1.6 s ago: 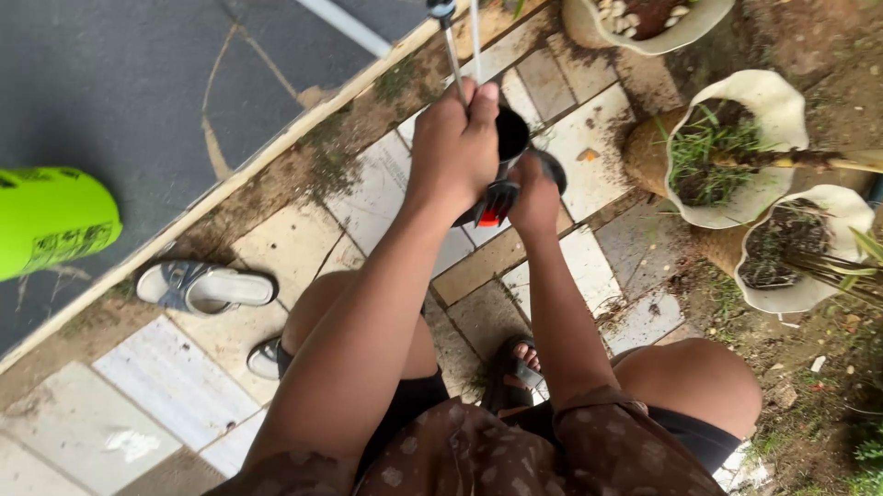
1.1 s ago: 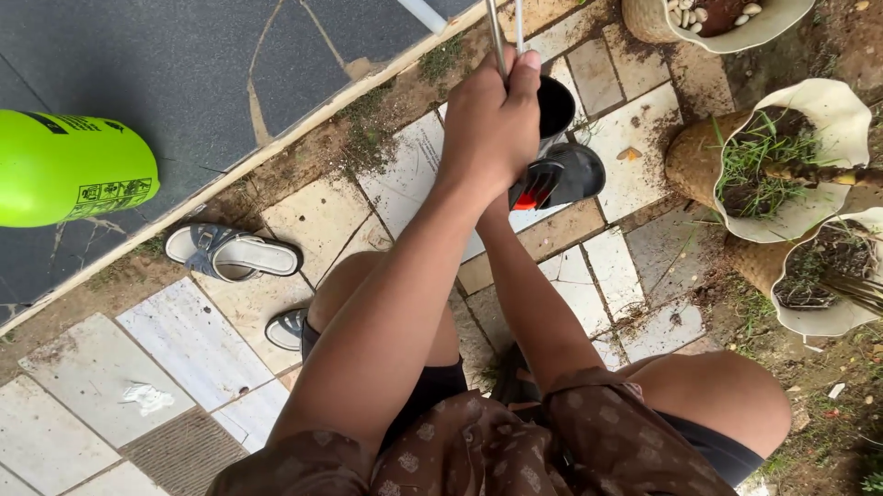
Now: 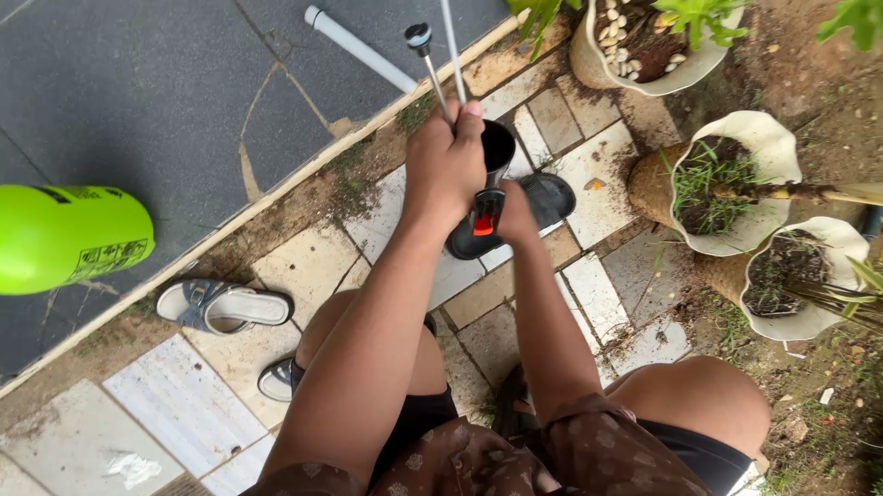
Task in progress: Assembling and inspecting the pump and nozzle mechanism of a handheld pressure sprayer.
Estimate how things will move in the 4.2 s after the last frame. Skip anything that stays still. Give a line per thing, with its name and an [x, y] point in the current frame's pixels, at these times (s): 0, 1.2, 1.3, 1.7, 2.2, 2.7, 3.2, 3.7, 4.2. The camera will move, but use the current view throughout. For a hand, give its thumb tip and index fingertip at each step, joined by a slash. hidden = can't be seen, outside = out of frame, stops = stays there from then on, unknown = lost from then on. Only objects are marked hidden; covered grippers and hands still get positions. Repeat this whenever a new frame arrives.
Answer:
black and orange sprayer pump head with rod and tube: [488, 165] [551, 207] [547, 206] [562, 208] [569, 207] [552, 196] [535, 195] [549, 196] [559, 197]
left hand: [472, 105]/[474, 130] [567, 192]/[561, 194] [570, 190]/[561, 193] [596, 167]/[604, 149] [632, 134]/[628, 138] [607, 139]/[596, 152] [610, 146]/[603, 150] [610, 134]/[617, 105] [588, 96]/[591, 67]
right hand: [474, 208]/[476, 201] [660, 133]/[663, 122] [650, 134]/[666, 120] [637, 119]/[647, 111] [647, 120]/[654, 114] [635, 142]/[632, 133] [651, 138]/[653, 121] [646, 147]/[644, 133] [664, 224]/[663, 222]

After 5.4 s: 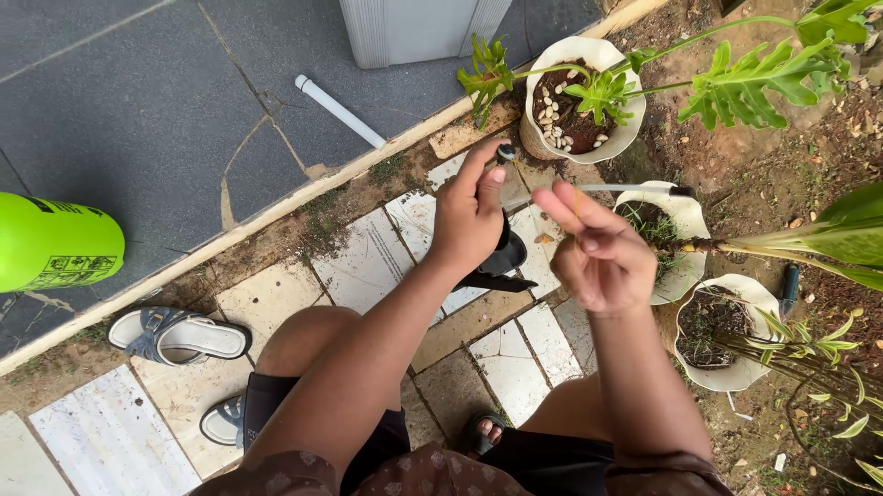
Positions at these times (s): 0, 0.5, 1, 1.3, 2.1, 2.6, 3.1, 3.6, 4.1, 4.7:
black and orange sprayer pump head with rod and tube: [494, 254] [483, 252] [487, 250] [456, 236] [455, 233] [458, 235] [456, 228] [448, 217] [449, 200] [470, 253]
thin yellow rubber band: hidden [527, 185] [565, 208] [590, 222] hidden hidden [583, 206] [585, 272] [561, 229] [581, 218]
left hand: [501, 172]/[504, 141] [495, 177]/[509, 140] [514, 174]/[518, 150] [525, 194]/[540, 168] [514, 226]/[532, 224] [521, 214]/[565, 189] [511, 187]/[540, 149] [497, 181]/[525, 146] [534, 216]/[564, 204] [540, 223]/[572, 199]
right hand: [597, 244]/[565, 186] [555, 230]/[543, 208] [545, 208]/[562, 241] [561, 213]/[582, 196] [535, 244]/[553, 203] [563, 231]/[567, 219] [614, 261]/[614, 238] [644, 235]/[538, 186] [557, 202]/[548, 229] [612, 171]/[604, 206]

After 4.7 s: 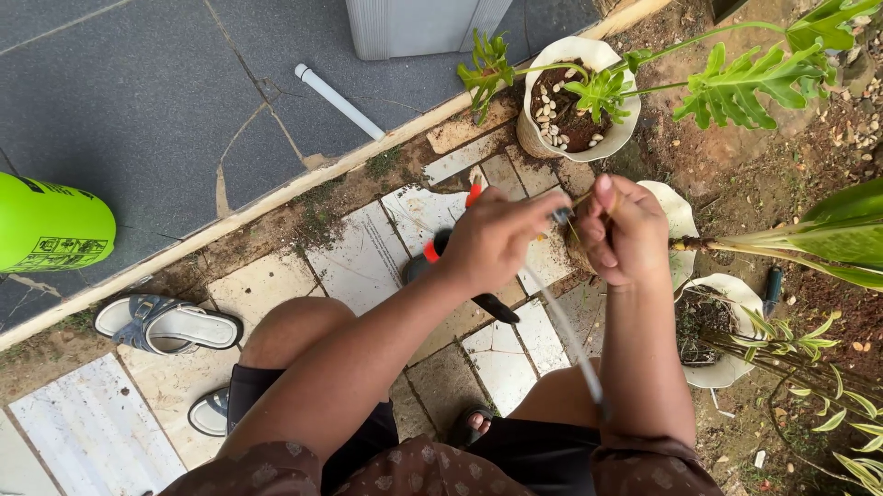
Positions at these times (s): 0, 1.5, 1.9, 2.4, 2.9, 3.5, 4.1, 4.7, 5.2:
black and orange sprayer pump head with rod and tube: [469, 254] [486, 255] [485, 255] [458, 224] [456, 234] [479, 262] [485, 260] [492, 273] [494, 276]
thin yellow rubber band: [579, 220] [555, 185] hidden hidden hidden hidden hidden [541, 200] [548, 199]
left hand: [539, 225]/[571, 201] [522, 181]/[537, 179] [519, 170]/[529, 160] [538, 209]/[542, 176] [526, 223]/[537, 216] [536, 212]/[550, 184] [527, 196]/[540, 170] [527, 202]/[547, 192] [531, 203]/[549, 190]
right hand: [610, 175]/[602, 209] [581, 198]/[586, 200] [582, 217]/[577, 216] [571, 217]/[557, 175] [526, 236]/[538, 191] [550, 210]/[549, 194] [570, 233]/[570, 226] [547, 204]/[555, 186] [553, 203]/[560, 198]

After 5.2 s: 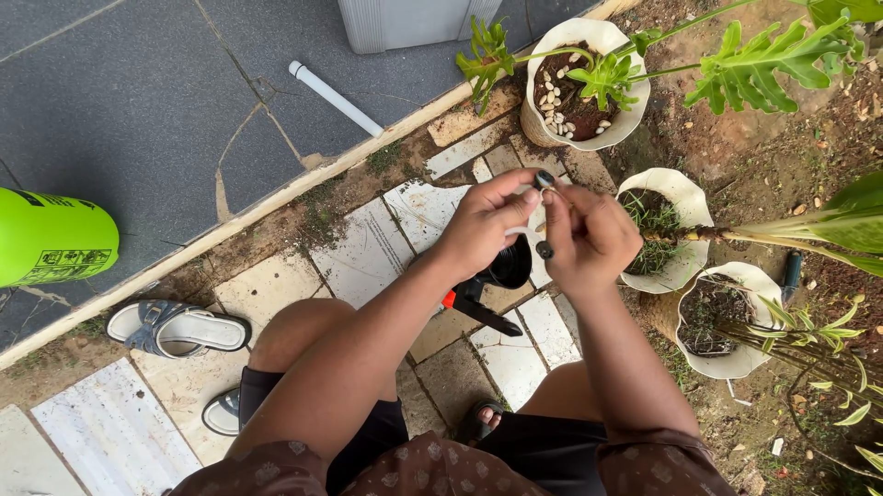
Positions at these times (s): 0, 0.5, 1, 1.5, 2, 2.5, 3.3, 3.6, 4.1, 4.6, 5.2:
black and orange sprayer pump head with rod and tube: [497, 270] [490, 248] [489, 247] [493, 264] [487, 249] [493, 265] [486, 280] [480, 278] [487, 268] [480, 266] [467, 272]
thin yellow rubber band: [550, 190] [564, 199] [578, 209] [580, 190] hidden hidden hidden hidden hidden [573, 195] hidden
left hand: [533, 195]/[553, 180] [522, 175]/[529, 142] [515, 174]/[518, 156] [537, 185]/[553, 195] [517, 171]/[523, 155] [521, 192]/[534, 197] [537, 194]/[548, 211] [537, 200]/[530, 224] [528, 186]/[538, 200] [540, 199]/[544, 204] [540, 212]/[539, 219]
right hand: [556, 194]/[563, 190] [608, 229]/[584, 173] [588, 254]/[601, 252] [589, 201]/[603, 203] [584, 207]/[573, 200] [559, 188]/[565, 189] [559, 196]/[563, 195] [554, 190]/[555, 190] [558, 196]/[563, 186] [602, 177]/[606, 171] [570, 183]/[569, 186]

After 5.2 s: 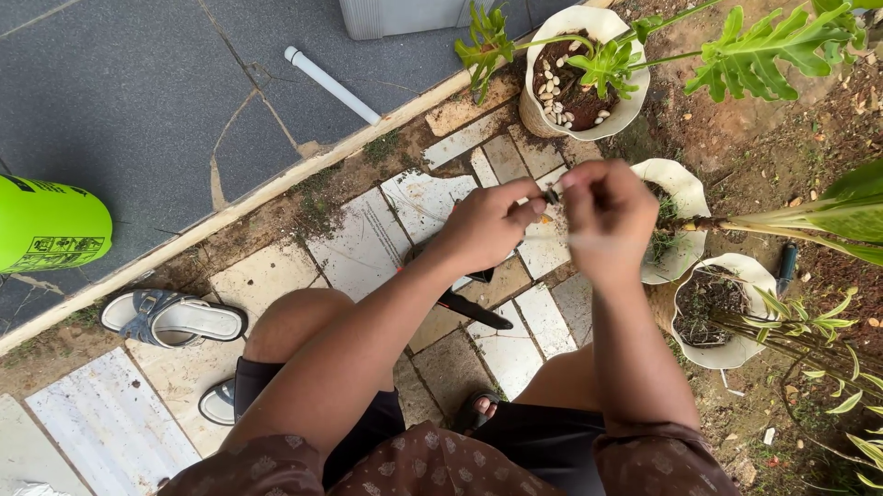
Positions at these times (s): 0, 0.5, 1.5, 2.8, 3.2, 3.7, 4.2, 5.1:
black and orange sprayer pump head with rod and tube: [466, 267] [464, 268] [487, 256] hidden hidden hidden hidden hidden
left hand: [541, 207]/[540, 214] [546, 203]/[545, 202] [518, 164]/[524, 199] unknown
right hand: [571, 178]/[570, 181] [552, 190]/[556, 182] [557, 192]/[560, 189] unknown

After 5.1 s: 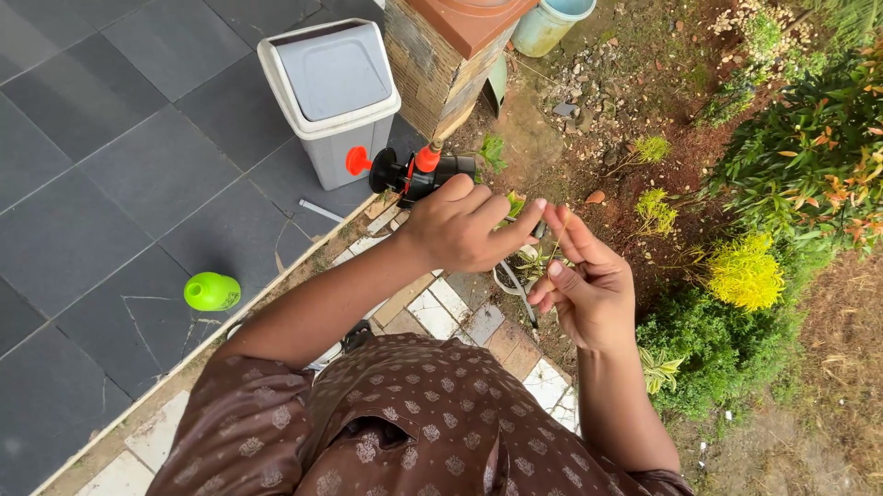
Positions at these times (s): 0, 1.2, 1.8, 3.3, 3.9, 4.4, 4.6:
black and orange sprayer pump head with rod and tube: [428, 179] [461, 248] [451, 259] [435, 228] [443, 231] stops
left hand: [524, 225]/[536, 198] [534, 223]/[541, 207] [521, 205]/[528, 205] [532, 249]/[538, 220] [539, 268]/[551, 227] [534, 255]/[547, 222] [532, 254]/[554, 233]
right hand: [555, 265]/[564, 209] [602, 271]/[591, 279] [566, 265]/[562, 255] [520, 277]/[554, 224] [517, 275]/[547, 233] [522, 277]/[555, 225] [528, 272]/[560, 228]

